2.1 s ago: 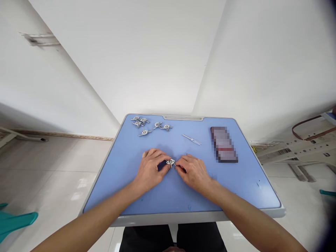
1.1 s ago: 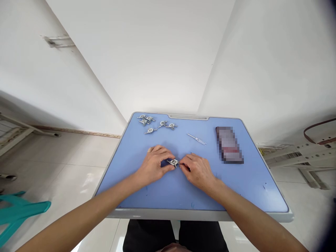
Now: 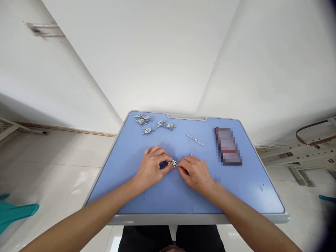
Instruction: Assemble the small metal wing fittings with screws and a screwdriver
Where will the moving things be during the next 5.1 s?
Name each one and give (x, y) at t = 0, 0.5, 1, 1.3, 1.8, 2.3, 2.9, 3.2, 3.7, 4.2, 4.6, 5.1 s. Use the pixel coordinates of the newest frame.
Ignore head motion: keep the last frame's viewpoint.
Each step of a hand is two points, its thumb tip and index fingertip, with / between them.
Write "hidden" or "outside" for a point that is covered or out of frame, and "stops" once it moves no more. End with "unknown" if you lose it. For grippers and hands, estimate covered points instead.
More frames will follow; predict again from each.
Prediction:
small metal wing fitting: (173, 163) (174, 174) (176, 176) (176, 176) (177, 175) (176, 175) (175, 173) (175, 174) (176, 174) stops
tiny metal screw: (191, 155) (191, 155) (191, 155) (191, 155) (190, 155) (179, 174) (179, 173) (179, 173) (191, 174) (203, 175) stops
left hand: (172, 164)/(173, 162) (175, 175)/(174, 174) (175, 175)/(176, 175) stops
right hand: (180, 166)/(179, 170) (182, 176)/(183, 181) (205, 166)/(203, 167) (199, 162)/(196, 162) (193, 154)/(192, 157) (181, 171)/(179, 175) (183, 170)/(181, 176) (181, 170)/(181, 176) (190, 170)/(183, 167) (196, 160)/(192, 160) (214, 182)/(210, 182) (205, 176)/(202, 178)

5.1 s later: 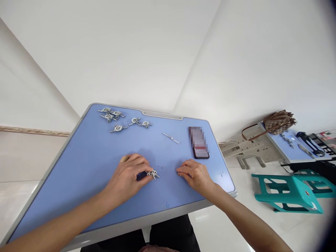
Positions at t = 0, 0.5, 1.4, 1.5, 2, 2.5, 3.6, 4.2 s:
small clear-handled screwdriver: (171, 138) (171, 138) (171, 138) (171, 138) (174, 138) (168, 167) (157, 167) (160, 167)
tiny metal screw: (177, 172) (152, 170) hidden hidden hidden hidden hidden hidden
right hand: (180, 170)/(177, 172) (158, 169)/(155, 171) (162, 171)/(156, 167) (169, 164)/(163, 161) (179, 142)/(177, 142) (178, 165)/(171, 165) (165, 170)/(162, 166) (172, 168)/(169, 167)

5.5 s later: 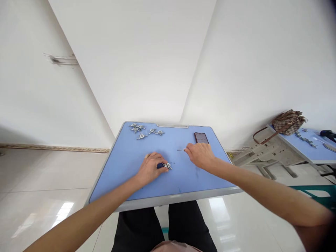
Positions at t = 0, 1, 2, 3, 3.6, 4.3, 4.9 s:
small clear-handled screwdriver: (185, 150) (183, 151) (183, 151) (174, 157) (172, 158) (173, 157) (180, 154)
right hand: (185, 149)/(188, 151) (176, 164)/(174, 164) (182, 163)/(185, 159) (182, 155)/(177, 156) (175, 155)/(178, 159) (174, 155)/(174, 158) (182, 155)/(182, 154)

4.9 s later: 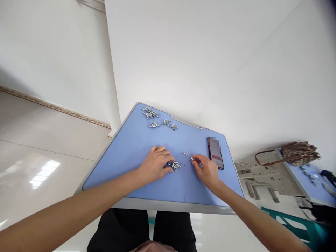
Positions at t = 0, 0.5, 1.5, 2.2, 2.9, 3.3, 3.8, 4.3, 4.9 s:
right hand: (194, 160)/(193, 158) (187, 168)/(184, 166) (185, 167)/(181, 168) (184, 170)/(179, 173) (184, 169)/(180, 171) (185, 167)/(181, 167) (194, 165)/(191, 164) stops

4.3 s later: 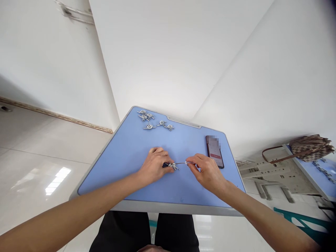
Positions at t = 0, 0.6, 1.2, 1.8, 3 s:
small clear-handled screwdriver: (186, 163) (185, 163) (184, 160) (178, 162) (180, 167)
right hand: (189, 164)/(185, 164) (188, 162)/(185, 163) (183, 156)/(186, 157) (186, 163)/(179, 163) (181, 168)/(186, 169)

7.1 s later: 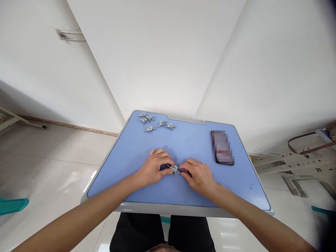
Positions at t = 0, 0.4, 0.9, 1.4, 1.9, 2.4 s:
right hand: (183, 172)/(179, 170) (185, 170)/(182, 172) (173, 168)/(170, 170) (173, 167)/(171, 170) (173, 161)/(174, 164) (179, 163)/(179, 165)

